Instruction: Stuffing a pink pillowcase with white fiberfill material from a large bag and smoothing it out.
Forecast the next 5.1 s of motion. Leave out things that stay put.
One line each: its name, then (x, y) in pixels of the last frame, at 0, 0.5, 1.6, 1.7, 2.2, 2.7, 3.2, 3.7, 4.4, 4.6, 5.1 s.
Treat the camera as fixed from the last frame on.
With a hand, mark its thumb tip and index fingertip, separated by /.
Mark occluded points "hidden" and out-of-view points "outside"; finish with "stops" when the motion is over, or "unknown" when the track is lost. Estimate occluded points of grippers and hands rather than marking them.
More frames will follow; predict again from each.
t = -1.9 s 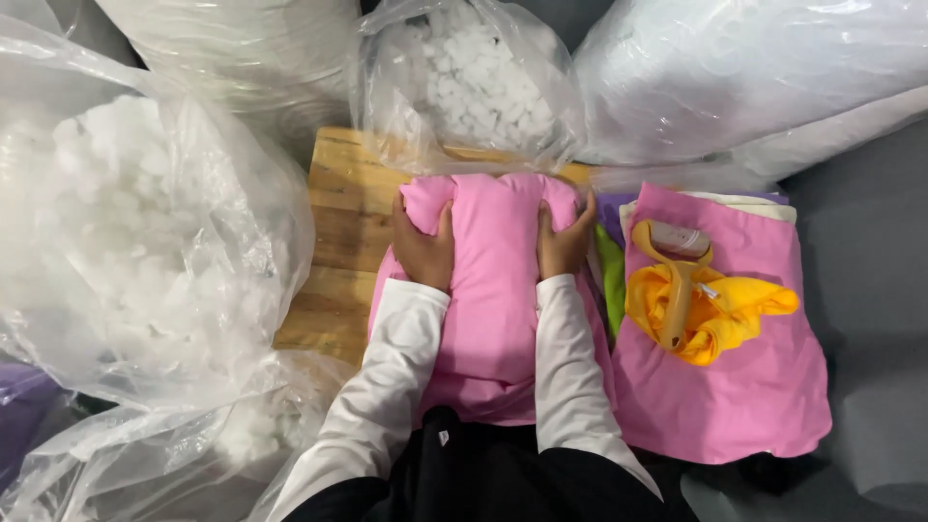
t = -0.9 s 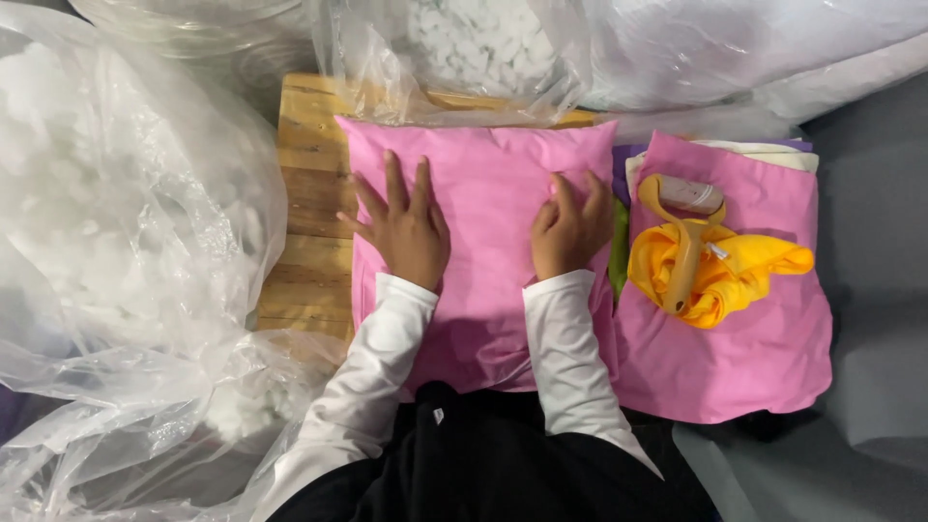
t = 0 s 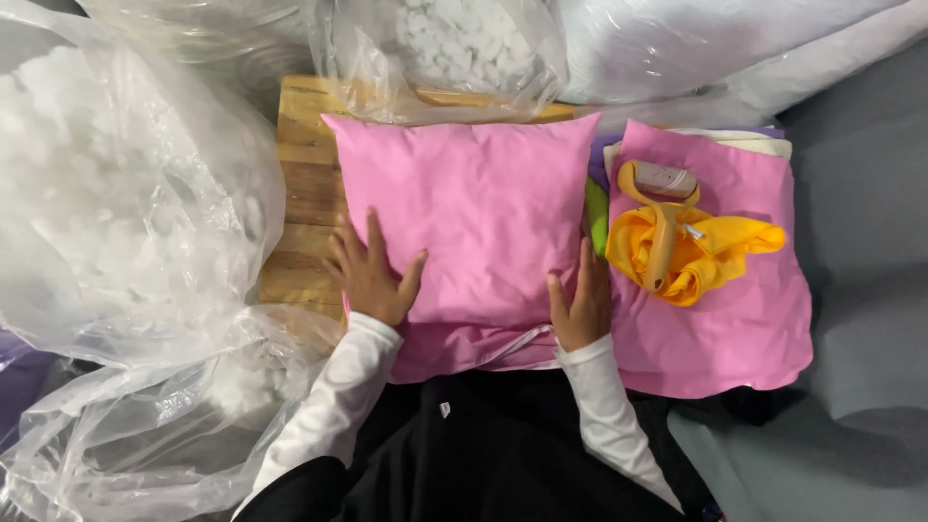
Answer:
left hand: (430, 256)/(371, 211) (512, 317)/(408, 288) (436, 213)/(406, 168) (434, 222)/(406, 178) (431, 220)/(399, 179) (423, 216)/(395, 179) (426, 217)/(398, 178) (427, 215)/(399, 177) (418, 235)/(378, 198) (432, 270)/(363, 229) (468, 369)/(460, 317)
right hand: (551, 275)/(584, 239) (497, 366)/(545, 286) (466, 230)/(483, 186) (468, 234)/(488, 188) (477, 164)/(499, 127) (438, 203)/(449, 162) (488, 194)/(510, 156) (449, 198)/(461, 158) (598, 246)/(610, 225) (650, 259)/(681, 235) (545, 343)/(557, 308)

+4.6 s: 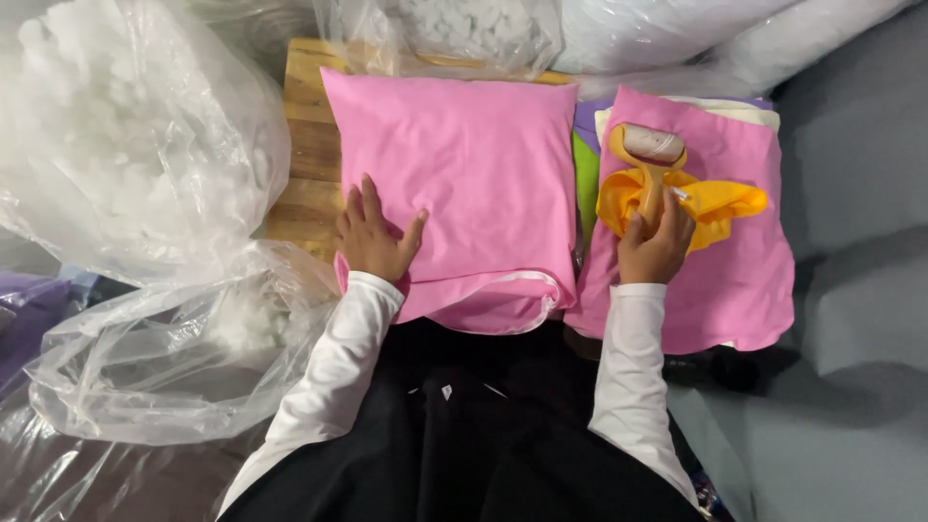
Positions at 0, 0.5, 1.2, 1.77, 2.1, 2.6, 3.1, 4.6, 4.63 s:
pink pillowcase being stuffed: (457, 196) (466, 199) (494, 221) (490, 185) (484, 187) (477, 143) (477, 151) (476, 141) (476, 140)
left hand: (429, 218)/(365, 177) (462, 314)/(455, 264) (409, 290)/(411, 289) (328, 157)/(343, 135) (365, 132)/(374, 107) (290, 103)/(320, 92) (409, 128)/(390, 101) (486, 159)/(499, 123) (483, 158)/(496, 119)
right hand: (638, 212)/(667, 187) (536, 287)/(547, 253) (667, 224)/(655, 229) (674, 131)/(664, 140) (601, 163)/(596, 158) (634, 113)/(619, 115) (463, 201)/(466, 195) (532, 115)/(513, 104) (523, 126)/(507, 112)

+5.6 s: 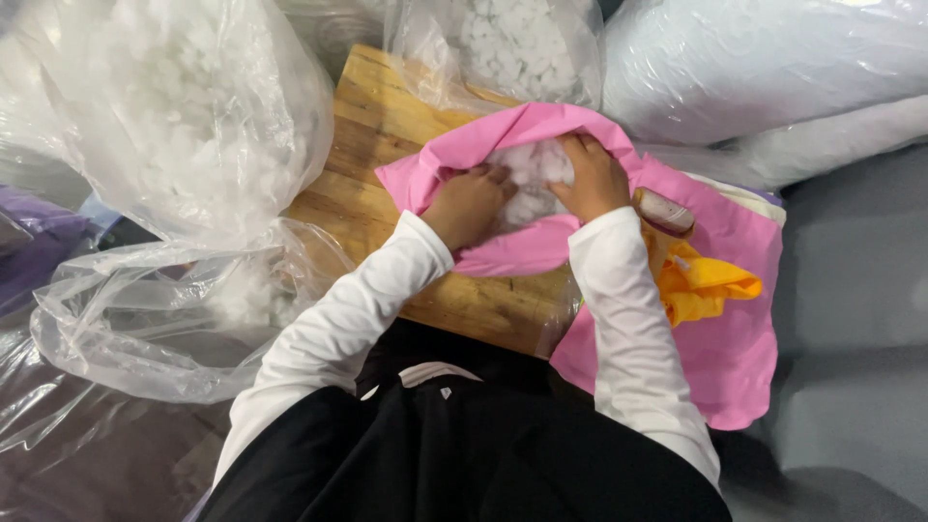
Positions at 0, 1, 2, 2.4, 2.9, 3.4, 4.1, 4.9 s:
handful of white fiberfill: hidden hidden hidden hidden (249, 171) (229, 177) (508, 188) (502, 182)
left hand: (496, 221)/(512, 191) (513, 249)/(518, 168) (308, 162)/(212, 119) (355, 241)/(361, 219) (299, 283)/(300, 252) (216, 217)/(99, 172) (521, 228)/(504, 156) (521, 198)/(507, 168)
right hand: (551, 187)/(559, 141) (560, 232)/(553, 164) (500, 234)/(516, 202) (291, 204)/(263, 193) (253, 221)/(232, 186) (249, 184)/(232, 155) (495, 202)/(506, 170) (503, 214)/(511, 195)

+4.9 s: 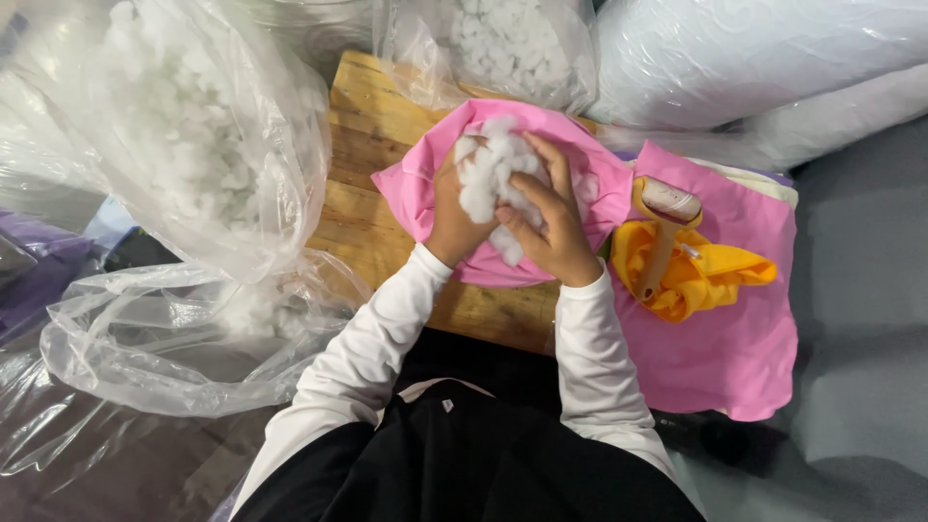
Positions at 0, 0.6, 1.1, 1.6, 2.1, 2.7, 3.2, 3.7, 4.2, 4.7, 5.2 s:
pink pillowcase being stuffed: (508, 193) (508, 193) (508, 193) (508, 193) (508, 193) (508, 193) (508, 193) (481, 181) stops
handful of white fiberfill: (497, 174) (418, 147) (439, 156) (513, 145) (505, 151) (522, 162) (515, 162) hidden hidden hidden hidden
left hand: (518, 189)/(502, 159) (438, 160)/(397, 138) (469, 169)/(417, 149) (535, 170)/(515, 132) (526, 165)/(514, 142) (521, 190)/(531, 144) (515, 187)/(532, 127) (474, 201)/(487, 131) (412, 187)/(381, 110) (277, 209)/(244, 171) (255, 199)/(249, 182)
right hand: (500, 206)/(507, 186) (507, 215)/(495, 192) (490, 191)/(492, 170) (535, 171)/(526, 149) (537, 188)/(539, 144) (526, 182)/(513, 159) (516, 174)/(519, 139) (541, 161)/(549, 132) (502, 191)/(506, 178) (201, 161)/(170, 122) (261, 210)/(223, 135)

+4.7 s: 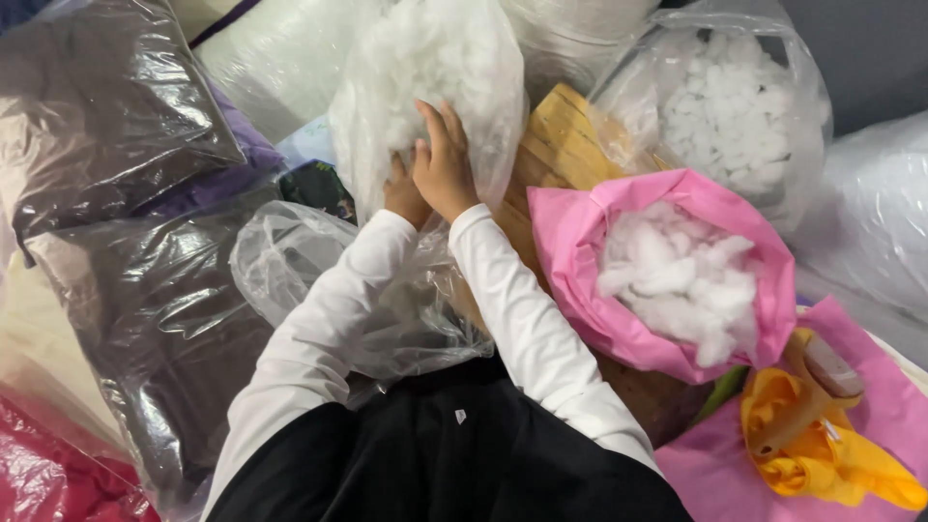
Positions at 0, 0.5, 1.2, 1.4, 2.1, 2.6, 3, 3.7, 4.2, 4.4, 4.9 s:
handful of white fiberfill: hidden (425, 159) (601, 203) (742, 280) (643, 262) (687, 254) (698, 255) (689, 265) (657, 234) (684, 256) (751, 276)
left hand: (436, 196)/(427, 153) (421, 178)/(422, 161) (562, 221)/(588, 195) (718, 269)/(733, 265) (613, 239)/(613, 219) (678, 258)/(704, 239) (627, 242)/(652, 221) (670, 270)/(678, 242) (637, 236)/(632, 224) (692, 281)/(702, 250) (725, 297)/(771, 210)
right hand: (421, 142)/(418, 102) (427, 193)/(433, 119) (562, 233)/(621, 160) (733, 295)/(751, 269) (684, 293)/(683, 273) (639, 301)/(694, 252) (758, 303)/(785, 277) (749, 293)/(736, 296) (767, 312)/(775, 289) (662, 283)/(688, 254) (731, 280)/(744, 285)

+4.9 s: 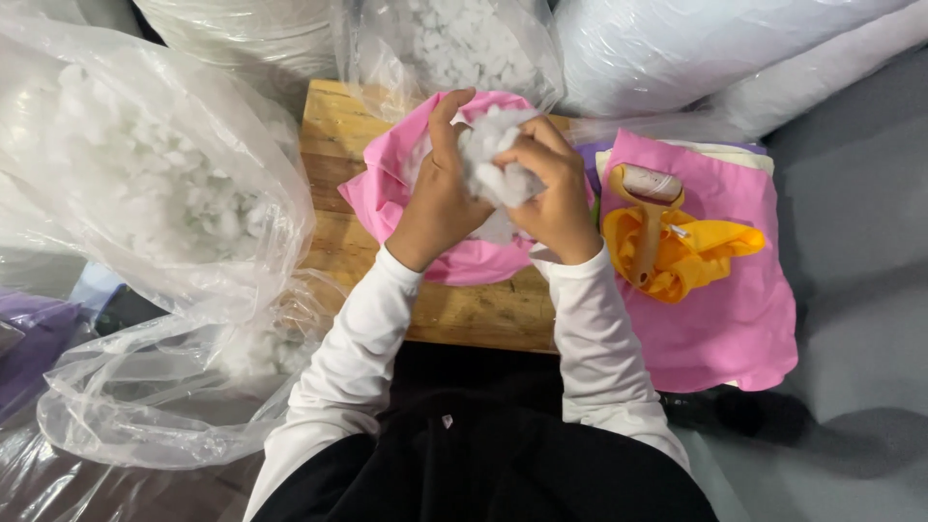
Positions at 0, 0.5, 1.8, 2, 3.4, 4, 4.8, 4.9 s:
pink pillowcase being stuffed: (467, 188) (467, 188) (467, 188) (467, 188) (485, 212) (488, 198) (470, 200) (470, 202)
handful of white fiberfill: (497, 157) (484, 181) hidden hidden hidden hidden hidden hidden
left hand: (502, 185)/(468, 96) (467, 210)/(484, 158) (450, 213)/(463, 188) (411, 193)/(430, 186) (392, 197)/(374, 161) (319, 151)/(296, 101) (384, 156)/(388, 148) (391, 181)/(390, 157)
right hand: (485, 169)/(496, 167) (493, 195)/(498, 175) (470, 222)/(470, 175) (620, 168)/(624, 167) (615, 194)/(604, 180) (690, 164)/(698, 135) (518, 223)/(521, 208) (521, 234)/(518, 211)

